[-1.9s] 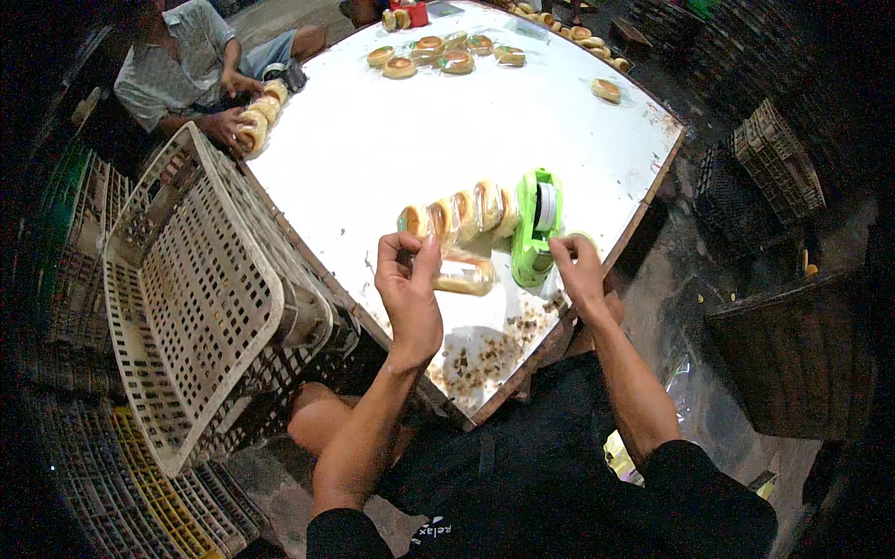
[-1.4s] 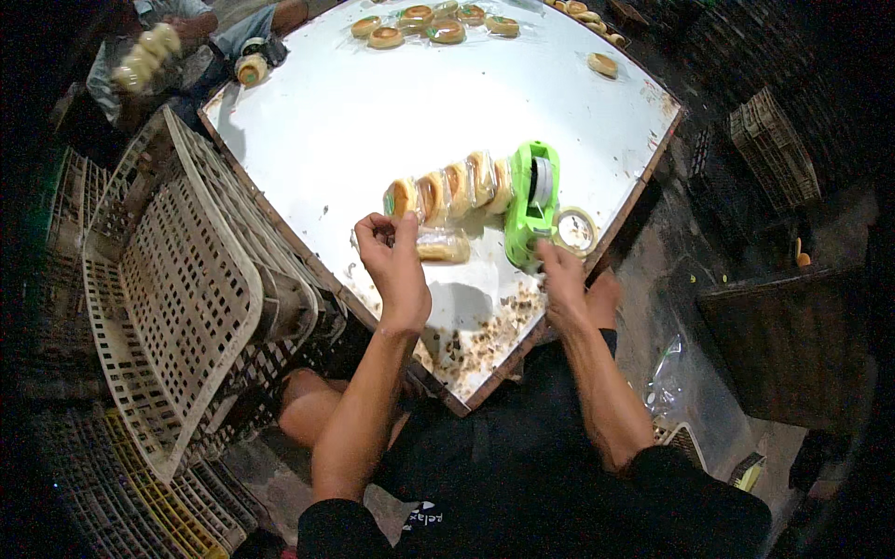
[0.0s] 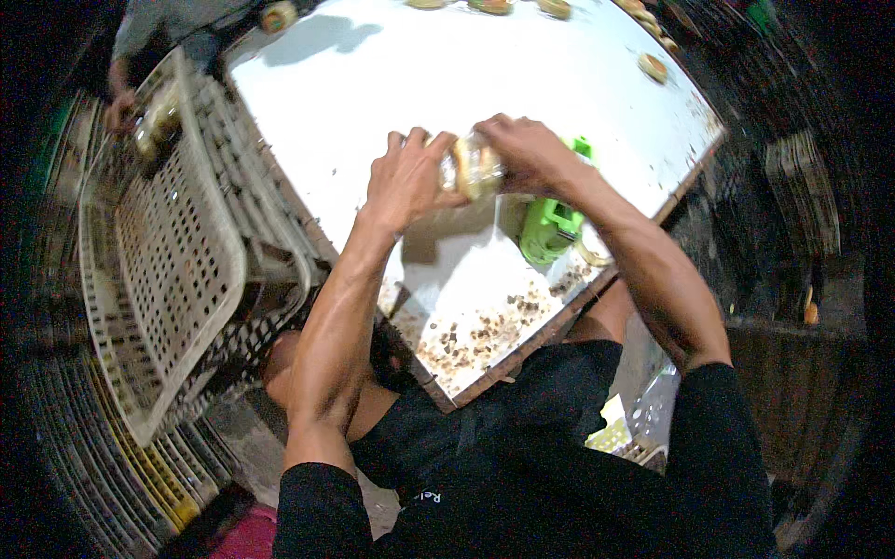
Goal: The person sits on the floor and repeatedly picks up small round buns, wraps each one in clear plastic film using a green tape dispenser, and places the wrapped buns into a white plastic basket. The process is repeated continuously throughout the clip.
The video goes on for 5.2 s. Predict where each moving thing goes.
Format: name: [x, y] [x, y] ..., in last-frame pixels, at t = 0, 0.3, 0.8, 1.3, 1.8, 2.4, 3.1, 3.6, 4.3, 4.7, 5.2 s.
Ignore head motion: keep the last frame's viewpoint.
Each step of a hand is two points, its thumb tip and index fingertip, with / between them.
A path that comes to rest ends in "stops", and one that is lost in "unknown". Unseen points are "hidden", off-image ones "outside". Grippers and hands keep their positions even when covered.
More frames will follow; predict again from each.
row of wrapped buns: [471, 165] [127, 158] [158, 136] [159, 121] [158, 138] stops
round bun in clear wrapper: hidden hidden hidden [385, 97] [441, 157] [507, 252] [510, 252] [495, 292] [502, 245] [493, 242] [483, 244]
left hand: [461, 203]/[450, 135] [175, 201]/[120, 112] [156, 160]/[127, 151] [161, 124]/[132, 108] [475, 183]/[406, 111] [464, 205]/[472, 218] [476, 186]/[484, 189] [490, 227]/[456, 174] [488, 225]/[464, 232] [460, 204]/[436, 216] [454, 203]/[433, 207]
right hand: [500, 184]/[478, 130] [215, 80]/[131, 25] [172, 109]/[143, 86] [423, 81]/[474, 67] [468, 135]/[468, 113] [599, 209]/[576, 211] [549, 215]/[564, 180] [505, 250]/[506, 232] [543, 225]/[541, 219] [586, 201]/[581, 210] [524, 245]/[513, 255]

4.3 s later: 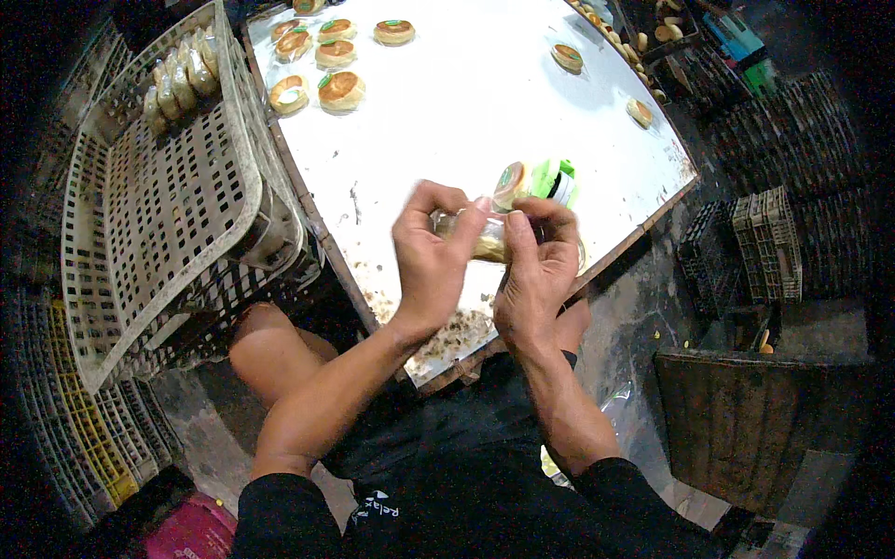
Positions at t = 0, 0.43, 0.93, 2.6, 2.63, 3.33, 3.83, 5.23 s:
round bun in clear wrapper: [484, 238] [473, 236] [462, 240] [486, 182] stops
round bun in clear wrapper: [340, 89] [340, 89] [340, 89] [343, 125] [351, 140] [495, 253] [509, 279] [473, 244]
left hand: [482, 207]/[459, 211] [454, 192]/[432, 198] [445, 195]/[426, 195] [378, 159]/[325, 128] [368, 163]/[318, 128] [462, 183]/[470, 195] [496, 222]/[494, 221] [456, 208]/[436, 207]
right hand: [529, 213]/[526, 210] [559, 215]/[553, 224] [503, 240]/[491, 251] [363, 122]/[367, 119] [359, 132]/[364, 123] [566, 197]/[556, 201] [556, 211]/[552, 197] [559, 206]/[550, 218]

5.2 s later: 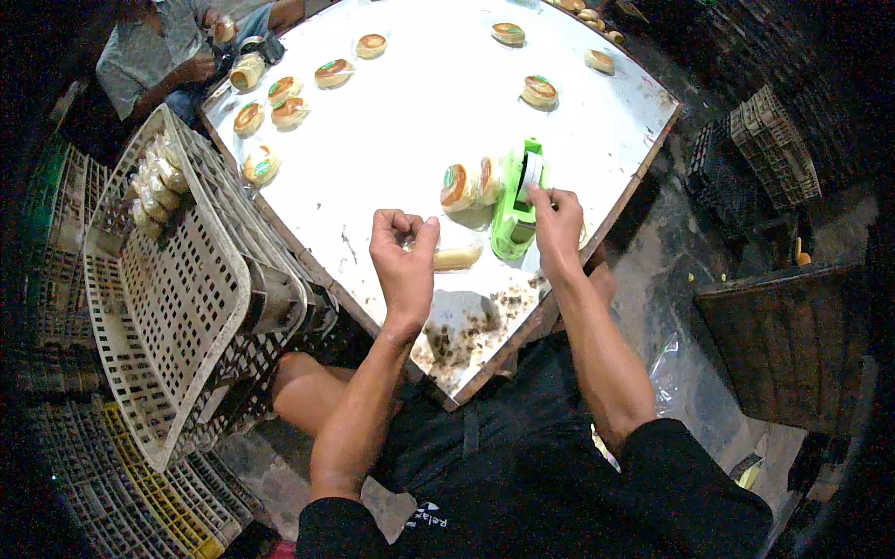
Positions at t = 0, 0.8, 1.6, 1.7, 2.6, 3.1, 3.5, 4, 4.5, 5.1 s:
round bun in clear wrapper: [453, 256] [426, 250] [464, 267] [468, 259] [423, 194] [439, 203] [427, 212] stops
round bun in clear wrapper: [540, 91] [540, 91] [540, 91] [540, 91] [540, 91] [540, 91] [459, 106] [435, 250] [490, 289] [464, 266]
left hand: [431, 225]/[411, 231] [397, 215]/[383, 222] [447, 229]/[430, 228] [448, 220]/[432, 219] [426, 185]/[408, 173] [453, 205]/[403, 195] [411, 198]/[355, 147] [382, 185]/[407, 193] [412, 220]/[432, 220] [449, 220]/[451, 220]
right hand: [537, 186]/[534, 200] [523, 199]/[529, 208] [516, 236]/[515, 250] [515, 240]/[509, 256] [507, 221]/[551, 193] [532, 137]/[537, 128] [474, 131]/[478, 107] [452, 239]/[460, 202] [544, 207]/[537, 205] [462, 250]/[476, 194]

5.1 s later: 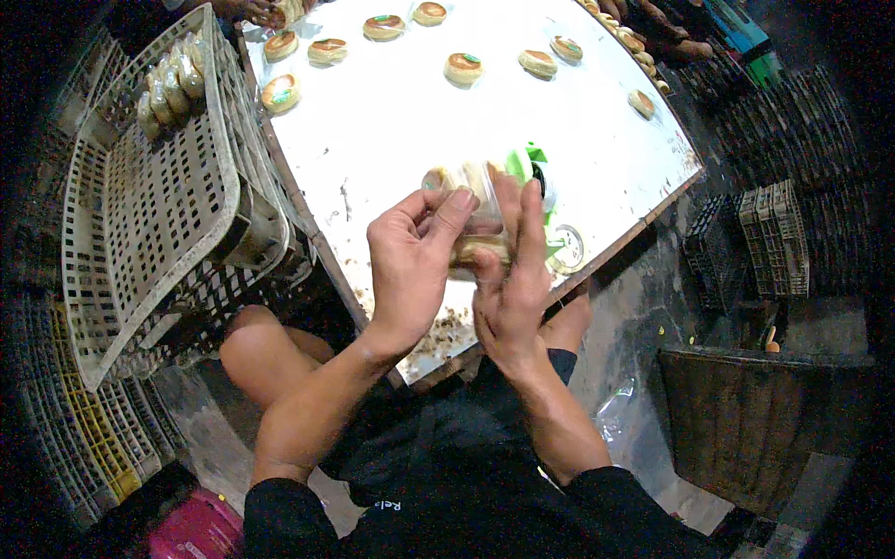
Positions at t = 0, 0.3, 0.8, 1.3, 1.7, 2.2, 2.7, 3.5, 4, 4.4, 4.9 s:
round bun in clear wrapper: [478, 252] [461, 269] [464, 268] [450, 246] [449, 240] [455, 261] [426, 203] [421, 200] stops
round bun in clear wrapper: [463, 67] [463, 67] [463, 67] [463, 67] [463, 67] [463, 67] [463, 67] [470, 252] [472, 294] [464, 269] [461, 272]
left hand: [473, 201]/[473, 201] [469, 216]/[459, 175] [478, 222]/[457, 187] [425, 201]/[406, 211] [426, 193]/[410, 205] [437, 208]/[421, 213] [431, 173]/[388, 173] [434, 195]/[437, 194] [458, 270]/[392, 216] [461, 211]/[463, 221] [464, 229]/[419, 164]
right hand: [478, 235]/[510, 183] [483, 237]/[490, 202] [492, 245]/[491, 225] [554, 215]/[558, 203] [557, 257]/[556, 269] [461, 236]/[467, 210] [448, 107]/[463, 107] [505, 205]/[495, 208] [564, 221]/[550, 216] [466, 244]/[486, 196] [480, 238]/[484, 223]

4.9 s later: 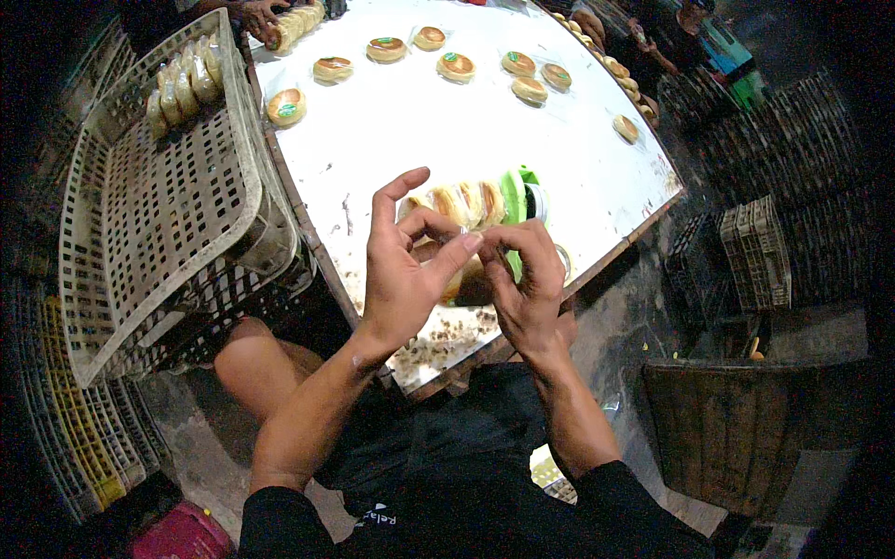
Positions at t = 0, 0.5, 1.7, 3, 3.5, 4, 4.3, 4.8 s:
round bun in clear wrapper: [466, 279] [465, 246] [438, 279] [395, 218] stops
round bun in clear wrapper: hidden hidden [591, 128] [501, 148] [391, 118] [468, 254] [502, 288] [493, 315]
left hand: [471, 238]/[431, 179] [473, 233]/[459, 243] [431, 215]/[414, 208] [360, 184]/[347, 184] [343, 171]/[336, 171] [450, 203]/[440, 198] [446, 216]/[441, 228] [420, 208]/[421, 214]
right hand: [483, 248]/[489, 234] [494, 232]/[505, 241] [450, 252]/[444, 244] [498, 121]/[497, 129] [400, 114]/[419, 97] [505, 208]/[497, 208] [566, 222]/[549, 225] [535, 231]/[526, 225]

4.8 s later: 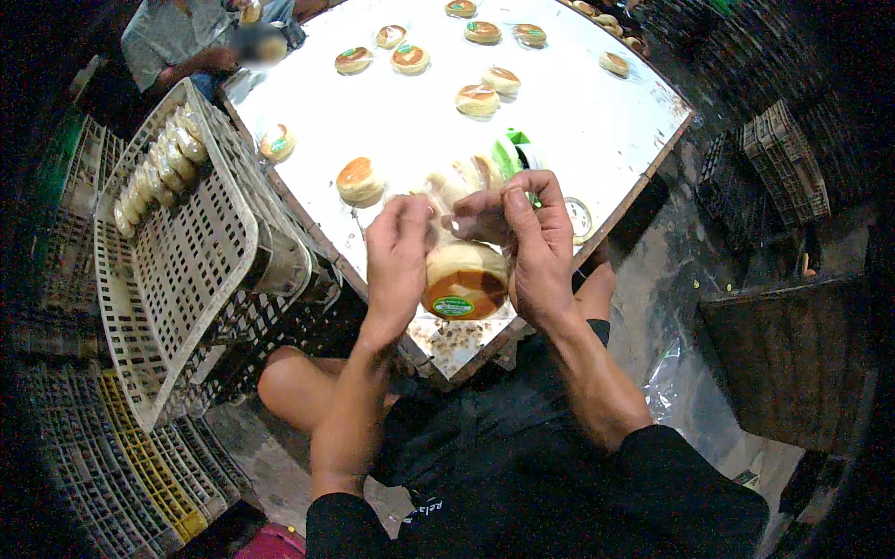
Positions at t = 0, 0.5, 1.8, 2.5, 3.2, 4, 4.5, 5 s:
round bun in clear wrapper: [466, 282] [440, 242] [475, 245] [430, 249] [457, 258] [438, 209] [385, 236] hidden
round bun in clear wrapper: [477, 99] [477, 99] [477, 99] [477, 99] [477, 99] [477, 99] [477, 99] [405, 183]
left hand: [401, 200]/[406, 204] [429, 204]/[434, 207] [448, 209]/[427, 215] [397, 210]/[383, 218] [433, 211]/[418, 213] [430, 197]/[430, 184] [314, 197]/[322, 212] [392, 178]/[370, 166]
right hand: [511, 189]/[503, 186] [443, 226]/[448, 185] [540, 191]/[553, 205] [540, 182]/[554, 189] [578, 212]/[590, 227] [465, 211]/[482, 179] [511, 109]/[542, 103] [399, 148]/[410, 108]

